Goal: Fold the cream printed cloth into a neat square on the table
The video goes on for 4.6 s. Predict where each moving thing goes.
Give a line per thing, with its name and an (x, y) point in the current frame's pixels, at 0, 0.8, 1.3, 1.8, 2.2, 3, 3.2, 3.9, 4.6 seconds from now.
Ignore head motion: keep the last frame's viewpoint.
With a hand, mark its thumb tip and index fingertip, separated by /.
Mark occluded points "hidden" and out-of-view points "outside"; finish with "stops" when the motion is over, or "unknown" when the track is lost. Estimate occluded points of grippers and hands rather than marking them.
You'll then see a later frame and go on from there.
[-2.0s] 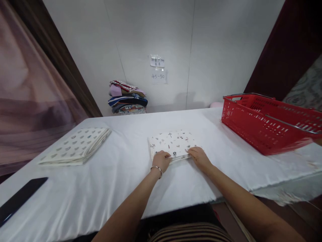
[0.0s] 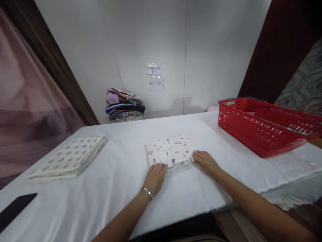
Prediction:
cream cloth with small mixed prints: (170, 152) (171, 152) (171, 153) (171, 152) (171, 152) (170, 151) (169, 150) (173, 141) (178, 167)
left hand: (163, 173)/(169, 166) (158, 177)/(168, 169) (157, 176)/(167, 168) (156, 176)/(167, 167) (159, 176)/(166, 164) (168, 167)/(174, 155) (166, 167)/(172, 154) (149, 154)/(153, 143) (152, 153)/(152, 149)
right hand: (197, 160)/(191, 156) (200, 160)/(191, 156) (201, 159)/(192, 154) (199, 158)/(190, 153) (199, 158)/(191, 152) (202, 150)/(189, 144) (201, 148)/(188, 142) (196, 133)/(188, 124) (186, 134)/(186, 125)

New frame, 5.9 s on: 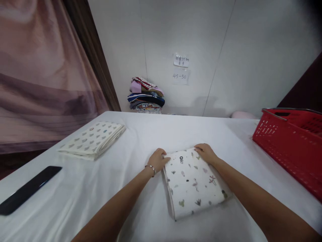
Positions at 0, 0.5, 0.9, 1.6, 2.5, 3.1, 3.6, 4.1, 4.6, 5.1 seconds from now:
left hand: (168, 158)/(166, 156) (168, 159)/(166, 156) (167, 156)/(164, 157) (166, 156)/(164, 157) (165, 169)/(166, 171) (165, 169)/(166, 172) (165, 169)/(166, 171) (166, 166)/(166, 172) (167, 170)/(166, 171) (167, 171)/(166, 171)
right hand: (196, 149)/(193, 149) (196, 149)/(193, 147) (196, 149)/(194, 148) (190, 154)/(188, 147) (169, 169)/(170, 170) (169, 169)/(170, 170) (170, 169)/(168, 170) (170, 170)/(164, 170) (170, 158)/(165, 155) (168, 158)/(164, 157)

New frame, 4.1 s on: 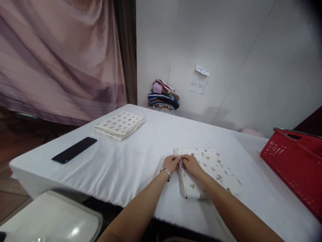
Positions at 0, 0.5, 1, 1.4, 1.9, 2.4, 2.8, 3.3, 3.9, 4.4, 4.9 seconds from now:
cream cloth with small mixed prints: (207, 172) (206, 173) (204, 173) (203, 173) (203, 173) (204, 173) (202, 174) (203, 174) (200, 173) stops
left hand: (180, 157)/(179, 162) (179, 161)/(178, 162) (180, 162)/(178, 162) (179, 162)/(178, 162) (179, 162)/(178, 162) (179, 160)/(179, 155) (179, 159)/(179, 154) (192, 158)/(190, 150) (194, 160)/(186, 149) unknown
right hand: (184, 160)/(178, 160) (184, 152)/(179, 148) (181, 152)/(177, 150) (180, 151)/(178, 150) (178, 150)/(175, 150) (177, 149)/(176, 147) (194, 153)/(193, 147) (195, 154)/(196, 147) (209, 155)/(211, 149) (205, 154)/(207, 147) (201, 156)/(202, 148)

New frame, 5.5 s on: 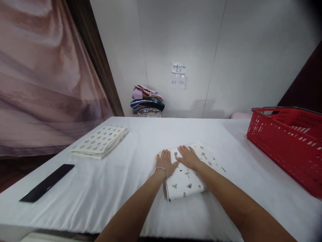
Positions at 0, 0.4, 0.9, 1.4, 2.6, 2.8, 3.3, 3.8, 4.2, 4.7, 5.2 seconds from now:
right hand: (177, 159)/(177, 149) (179, 156)/(179, 147) (191, 155)/(192, 147) (181, 173)/(181, 162) (175, 194)/(168, 186) (175, 194)/(168, 186) (175, 195)/(168, 186) (175, 196)/(168, 187) (175, 196)/(168, 187) (185, 191)/(178, 182) (211, 174)/(210, 165)

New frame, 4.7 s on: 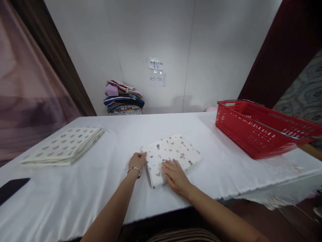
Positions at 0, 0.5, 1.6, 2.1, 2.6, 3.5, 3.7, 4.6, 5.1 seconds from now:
cream cloth with small mixed prints: (171, 158) (170, 159) (172, 162) (171, 160) (167, 158) (162, 152) stops
left hand: (146, 153)/(143, 156) (157, 155)/(151, 149) (147, 150)/(145, 150) (145, 150)/(146, 147) (138, 150)/(141, 149) (142, 174)/(148, 168) (141, 175)/(148, 168) (161, 161)/(161, 163) (163, 166)/(162, 164)
right hand: (167, 175)/(160, 169) (189, 158)/(188, 151) (177, 135)/(180, 132) (178, 130)/(176, 123) (185, 130)/(177, 119) (190, 161)/(181, 154) (191, 161)/(182, 156) (180, 156)/(178, 159) (180, 162)/(177, 160)

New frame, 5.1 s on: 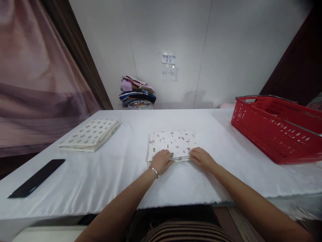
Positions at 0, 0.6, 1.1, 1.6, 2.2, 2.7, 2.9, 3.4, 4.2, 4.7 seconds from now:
left hand: (174, 160)/(173, 158) (172, 158)/(172, 158) (172, 160)/(173, 160) (166, 162)/(168, 161) (161, 162)/(162, 162) (156, 157)/(158, 157) (152, 151)/(153, 150) (153, 154)/(155, 153) (147, 149)/(149, 148) (150, 138)/(152, 138)
right hand: (191, 158)/(188, 156) (193, 155)/(189, 156) (196, 158)/(190, 154) (204, 158)/(196, 153) (198, 157)/(192, 151) (181, 156)/(180, 149) (182, 156)/(181, 149) (156, 138)/(158, 132) (156, 140)/(157, 135) (156, 139)/(157, 135)

